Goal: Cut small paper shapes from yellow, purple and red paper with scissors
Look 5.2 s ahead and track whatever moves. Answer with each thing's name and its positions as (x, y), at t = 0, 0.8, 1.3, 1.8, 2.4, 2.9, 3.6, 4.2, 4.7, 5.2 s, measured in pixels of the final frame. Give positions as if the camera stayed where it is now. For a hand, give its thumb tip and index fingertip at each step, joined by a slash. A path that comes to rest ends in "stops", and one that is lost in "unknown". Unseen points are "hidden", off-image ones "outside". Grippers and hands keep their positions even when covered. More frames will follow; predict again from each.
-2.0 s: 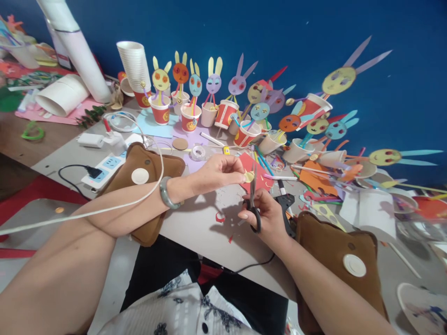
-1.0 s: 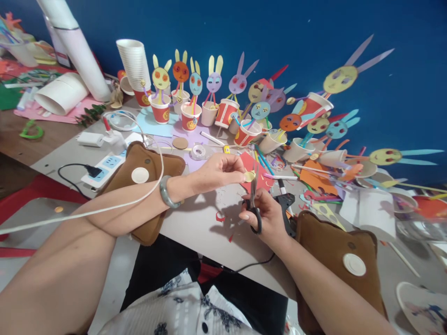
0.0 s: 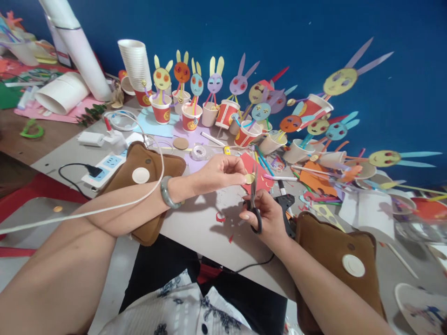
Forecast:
black-handled scissors: (254, 197) (254, 197) (253, 197) (253, 197) (251, 198) (251, 199) (251, 198) (260, 193) (264, 190) (264, 191)
small yellow paper piece: (249, 179) (249, 178) (248, 177) (247, 176) (247, 176) (245, 174) (235, 155) (235, 168) (238, 186) hidden
left hand: (250, 180)/(239, 178) (250, 180)/(239, 177) (249, 179)/(238, 177) (247, 176)/(239, 175) (244, 173)/(239, 173) (244, 171)/(238, 171) (234, 152)/(230, 156) (238, 168)/(231, 168) (241, 186)/(233, 185) (241, 174)/(235, 184)
right hand: (238, 213)/(249, 204) (239, 215)/(250, 204) (238, 215)/(250, 205) (237, 216)/(251, 206) (236, 216)/(247, 204) (236, 215)/(249, 206) (234, 212)/(244, 201) (241, 203)/(249, 197) (239, 192)/(257, 185) (237, 193)/(256, 185)

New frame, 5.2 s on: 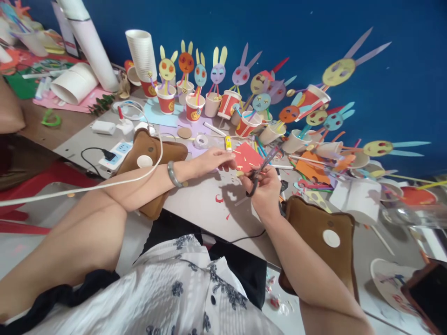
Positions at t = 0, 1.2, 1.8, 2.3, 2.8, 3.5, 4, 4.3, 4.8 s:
black-handled scissors: (259, 174) (260, 175) (258, 177) (262, 178) (256, 177) (248, 179) (242, 181) stops
small yellow paper piece: hidden (241, 179) (240, 158) (242, 175) (243, 179) (239, 161) stops
left hand: (239, 159)/(234, 168) (238, 179)/(232, 181) (240, 157)/(236, 160) (243, 175)/(238, 176) (244, 181)/(239, 179) (242, 161)/(235, 162) stops
right hand: (235, 176)/(252, 170) (234, 180)/(252, 173) (238, 178)/(248, 175) (238, 178)/(255, 171) (235, 182)/(250, 173) (231, 185)/(242, 180) (229, 189)/(236, 182) stops

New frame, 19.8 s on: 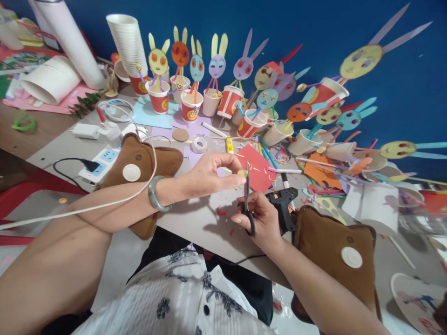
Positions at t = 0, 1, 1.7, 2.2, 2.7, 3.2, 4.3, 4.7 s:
left hand: (245, 179)/(239, 179) (242, 140)/(238, 168) (252, 161)/(241, 169) (244, 173)/(239, 175) (243, 175)/(238, 177) (243, 175)/(238, 176) (242, 172)/(237, 175) (243, 170)/(235, 174)

